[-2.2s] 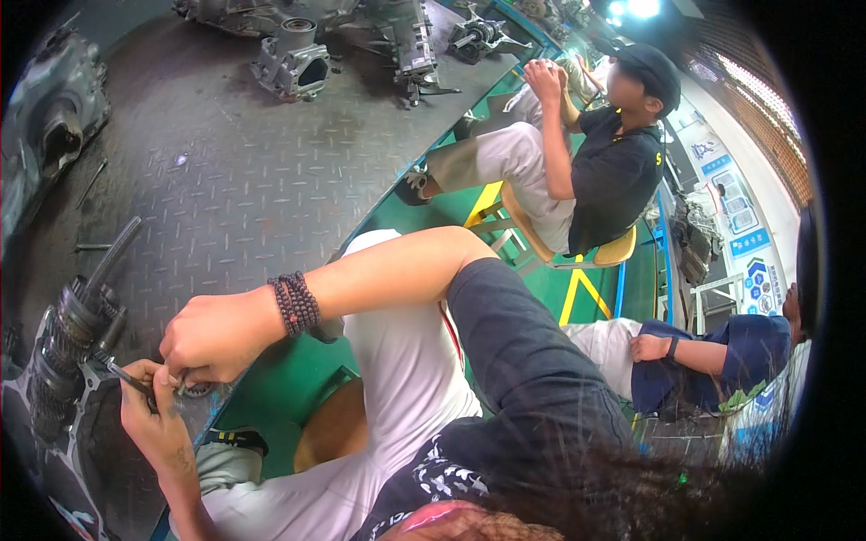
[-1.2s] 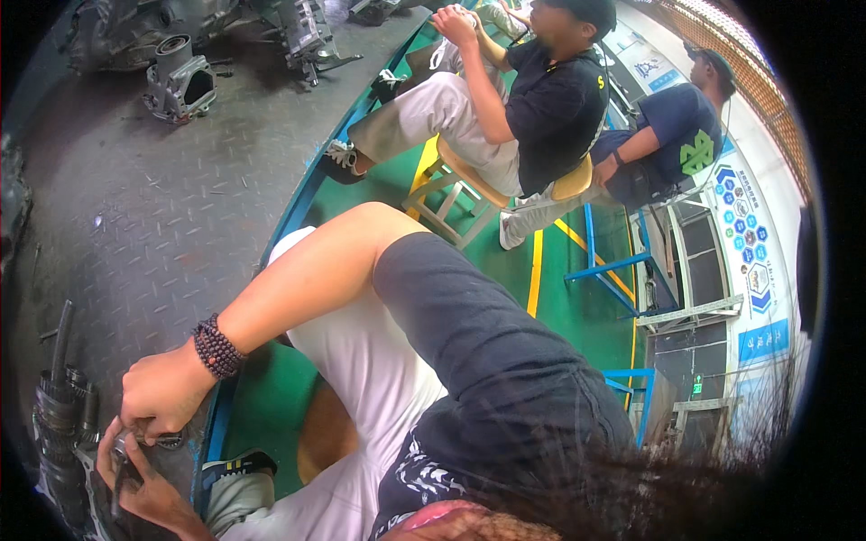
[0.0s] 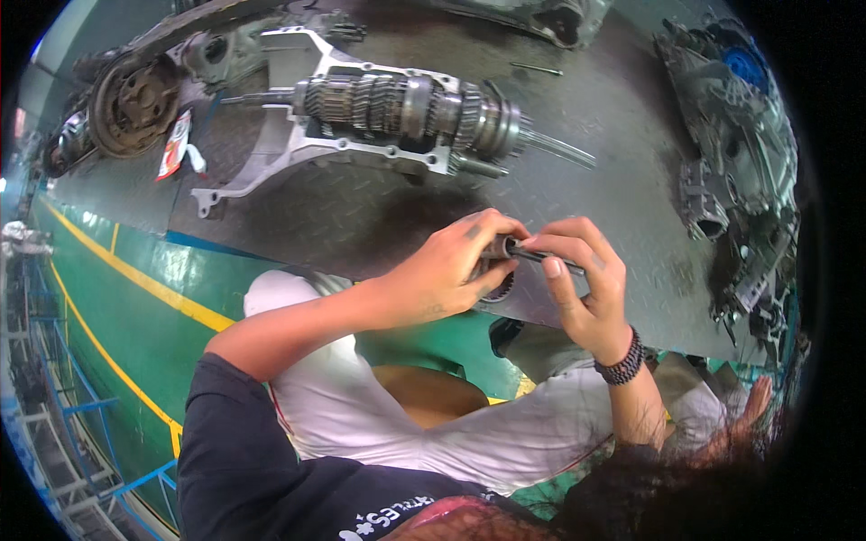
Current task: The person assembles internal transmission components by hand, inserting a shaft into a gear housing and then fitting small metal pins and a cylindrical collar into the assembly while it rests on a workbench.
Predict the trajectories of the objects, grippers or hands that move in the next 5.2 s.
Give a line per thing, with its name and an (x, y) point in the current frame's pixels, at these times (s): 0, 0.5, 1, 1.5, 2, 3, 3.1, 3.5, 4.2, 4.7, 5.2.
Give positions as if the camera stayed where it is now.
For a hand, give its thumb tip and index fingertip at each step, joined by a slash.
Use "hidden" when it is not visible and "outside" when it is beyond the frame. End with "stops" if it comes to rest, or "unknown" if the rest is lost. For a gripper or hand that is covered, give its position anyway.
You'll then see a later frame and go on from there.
chrome socket: (502, 248) (499, 252) hidden hidden hidden (492, 277) (492, 277) (492, 277) hidden hidden hidden
long bolt with silver flanged head: hidden hidden hidden hidden (487, 244) (495, 254) (494, 256) (493, 253) (511, 253) (506, 261) (502, 265)
long dark steel bolt: (548, 260) (544, 262) (527, 230) (532, 239) (508, 247) (536, 245) (533, 253) (516, 256) (535, 254) hidden hidden
left hand: (510, 265)/(516, 230) (496, 269)/(512, 236) (512, 267)/(526, 228) (506, 261)/(512, 230) (487, 255)/(488, 229) (486, 265)/(502, 238) (489, 268)/(502, 238) (481, 265)/(493, 231) (490, 260)/(504, 233) (489, 270)/(505, 246) (487, 281)/(505, 251)
right hand: (548, 262)/(535, 239) (529, 266)/(525, 243) (521, 267)/(525, 248) (508, 261)/(512, 222) (496, 265)/(497, 236) (532, 253)/(531, 221) (531, 255)/(529, 225) (513, 270)/(511, 242) (527, 264)/(524, 240) (512, 271)/(508, 252) (506, 266)/(496, 248)

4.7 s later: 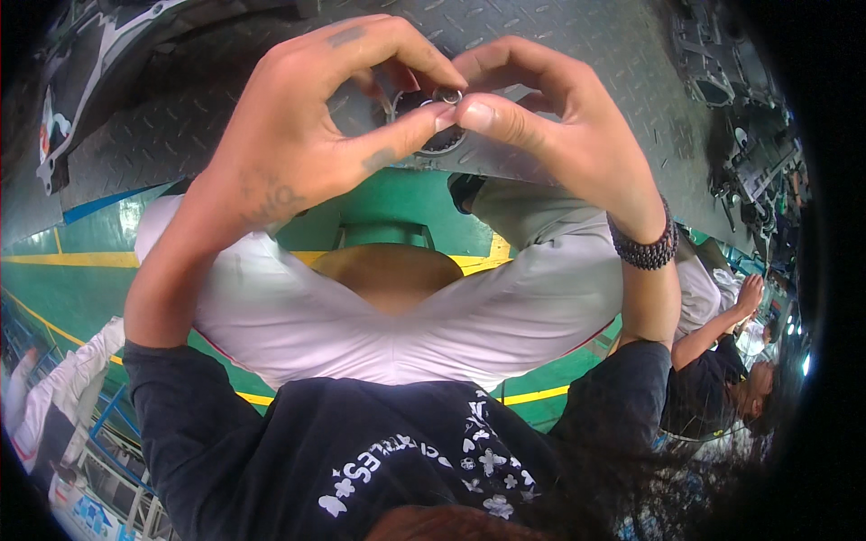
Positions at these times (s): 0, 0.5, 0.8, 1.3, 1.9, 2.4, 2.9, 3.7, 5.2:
long bolt with silver flanged head: (448, 97) (441, 106) (444, 107) (437, 92) (310, 65) hidden hidden hidden (395, 98)
left hand: (420, 115)/(442, 75) (422, 132)/(444, 82) (413, 129)/(428, 97) (418, 125)/(421, 99) (326, 78)/(322, 69) (363, 59)/(352, 41) (328, 102)/(299, 77) (358, 122)/(351, 102) (423, 103)/(428, 94)
right hand: (459, 111)/(450, 85) (447, 102)/(430, 82) (450, 125)/(429, 75) (476, 96)/(458, 74) (372, 80)/(394, 75) (377, 81)/(394, 65) (356, 98)/(380, 80) (408, 133)/(426, 118) (436, 105)/(457, 141)

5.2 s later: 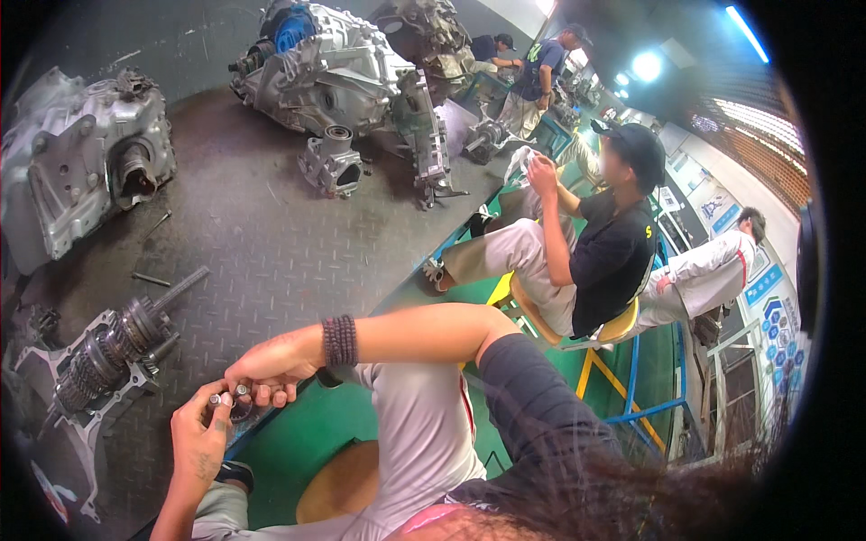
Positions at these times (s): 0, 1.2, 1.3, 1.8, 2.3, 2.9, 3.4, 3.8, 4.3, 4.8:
chrome socket: hidden hidden hidden hidden hidden (197, 386) (186, 365) (197, 384) (205, 398) (202, 398)
long dark steel bolt: (242, 392) (253, 410) (253, 412) (254, 420) (258, 423) (219, 403) (212, 387) (222, 394) hidden hidden
left hand: (227, 393)/(228, 386) (227, 407)/(238, 419) (231, 411)/(238, 421) (231, 421)/(237, 429) (235, 423)/(236, 429) (232, 424)/(225, 423) (219, 407)/(206, 400) (221, 406)/(199, 401) (221, 406)/(202, 400) (222, 407)/(207, 392)
right hand: (232, 389)/(251, 396) (238, 406)/(263, 406) (239, 407)/(264, 409) (242, 416)/(267, 416) (246, 418)/(269, 420) (237, 416)/(254, 414) (234, 404)/(237, 391) (242, 399)/(238, 385) stops

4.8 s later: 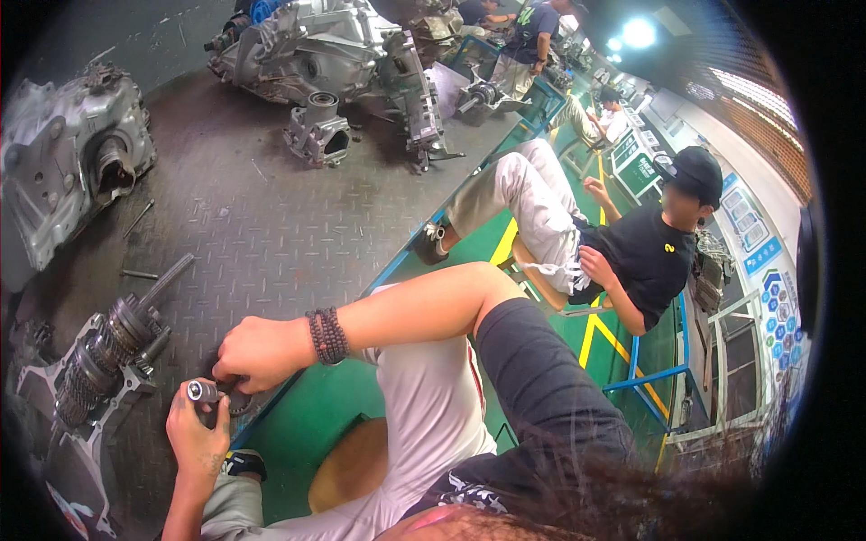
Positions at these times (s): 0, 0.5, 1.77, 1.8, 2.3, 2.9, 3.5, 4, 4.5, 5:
chrome socket: (202, 391) (204, 395) (223, 399) (223, 401) (220, 406) (204, 409) (208, 401) (210, 391) stops
left hand: (222, 399)/(206, 384) (221, 400)/(213, 393) (235, 407)/(217, 387) (236, 409)/(216, 387) (233, 420)/(215, 391) (215, 419)/(200, 395) (225, 408)/(194, 382) (224, 401)/(204, 375) stops
right hand: (245, 387)/(236, 377) (247, 389)/(237, 377) (247, 387)/(238, 377) (247, 388)/(238, 378) (249, 389)/(237, 380) (237, 397)/(228, 387) (239, 393)/(232, 384) (243, 389)/(237, 377) (214, 398)/(201, 373) (230, 400)/(205, 386)

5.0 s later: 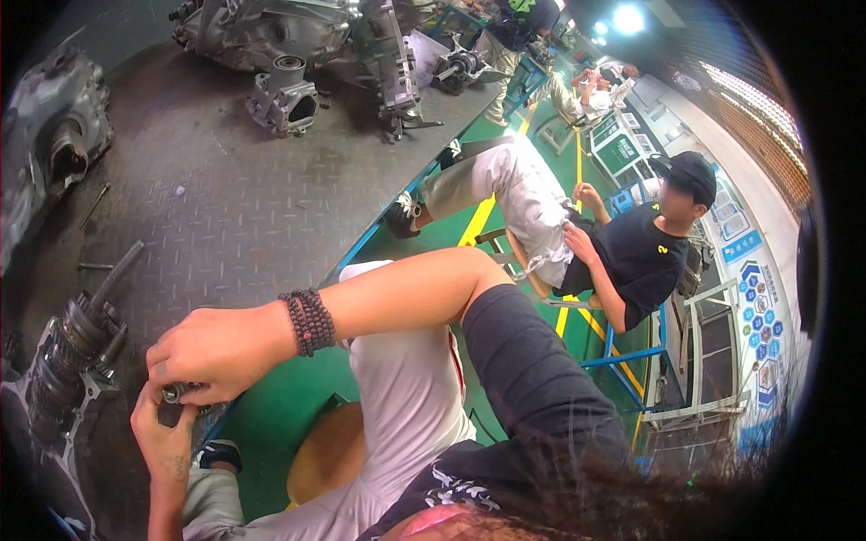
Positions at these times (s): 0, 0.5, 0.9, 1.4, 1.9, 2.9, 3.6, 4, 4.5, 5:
chrome socket: (173, 394) (180, 382) (184, 386) (181, 377) (178, 376) (181, 382) (184, 387) (147, 361) (166, 385) (158, 375)
left hand: (192, 396)/(173, 382) (202, 387)/(188, 371) (204, 386)/(193, 370) (208, 391)/(184, 383) (203, 391)/(183, 368) (209, 393)/(195, 368) (209, 392)/(197, 378) stops
right hand: (192, 404)/(165, 390) (198, 381)/(168, 371) (197, 390)/(167, 379) (196, 380)/(157, 384) (194, 385)/(154, 385) (197, 387)/(162, 386) (200, 393)/(170, 387) (164, 373)/(125, 352) (179, 386)/(147, 379) (172, 381)/(139, 372)

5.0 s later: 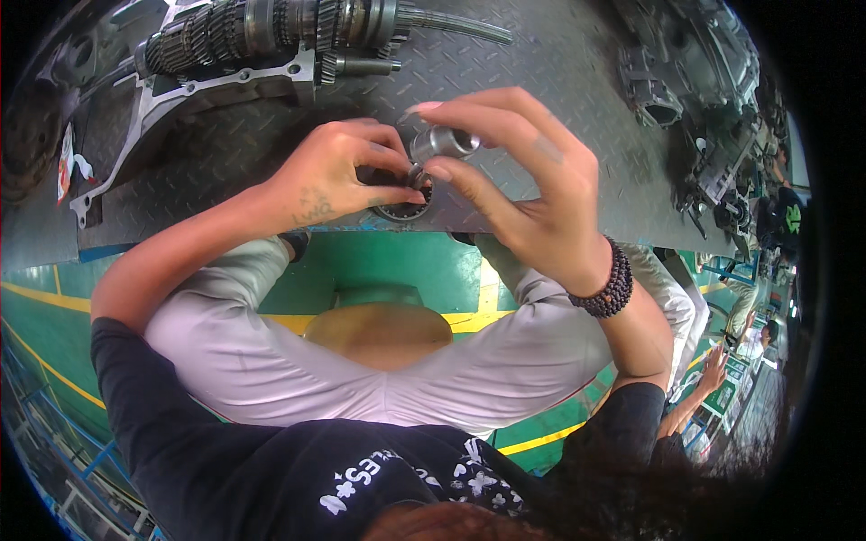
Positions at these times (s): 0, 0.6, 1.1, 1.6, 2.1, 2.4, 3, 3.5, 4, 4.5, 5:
chrome socket: (445, 145) (466, 132) (429, 175) (457, 138) (440, 174) (427, 184) (410, 196) stops
long bolt with silver flanged head: hidden hidden hidden hidden (385, 173) (375, 153) (389, 165) (384, 153) (385, 165) (367, 150) (355, 158)
long dark steel bolt: (418, 177) (421, 175) (418, 174) (414, 172) (399, 180) (388, 159) (398, 172) (402, 152) (431, 157) (462, 118) (456, 182)
left hand: (410, 198)/(406, 172) (408, 195)/(405, 171) (398, 195)/(400, 167) (401, 194)/(401, 167) (391, 195)/(408, 172) (384, 175)/(395, 151) (388, 185)/(405, 159) (380, 168)/(388, 137) (381, 183)/(398, 149) (393, 171)/(407, 152) (357, 173)/(369, 151)
right hand: (439, 163)/(428, 117) (454, 152)/(452, 96) (428, 200)/(395, 142) (439, 166)/(422, 105) (440, 192)/(425, 157) (435, 194)/(410, 136) (434, 177)/(419, 148) (418, 164)/(420, 143) (436, 176)/(433, 156) (456, 138)/(449, 125) (461, 186)/(455, 172)

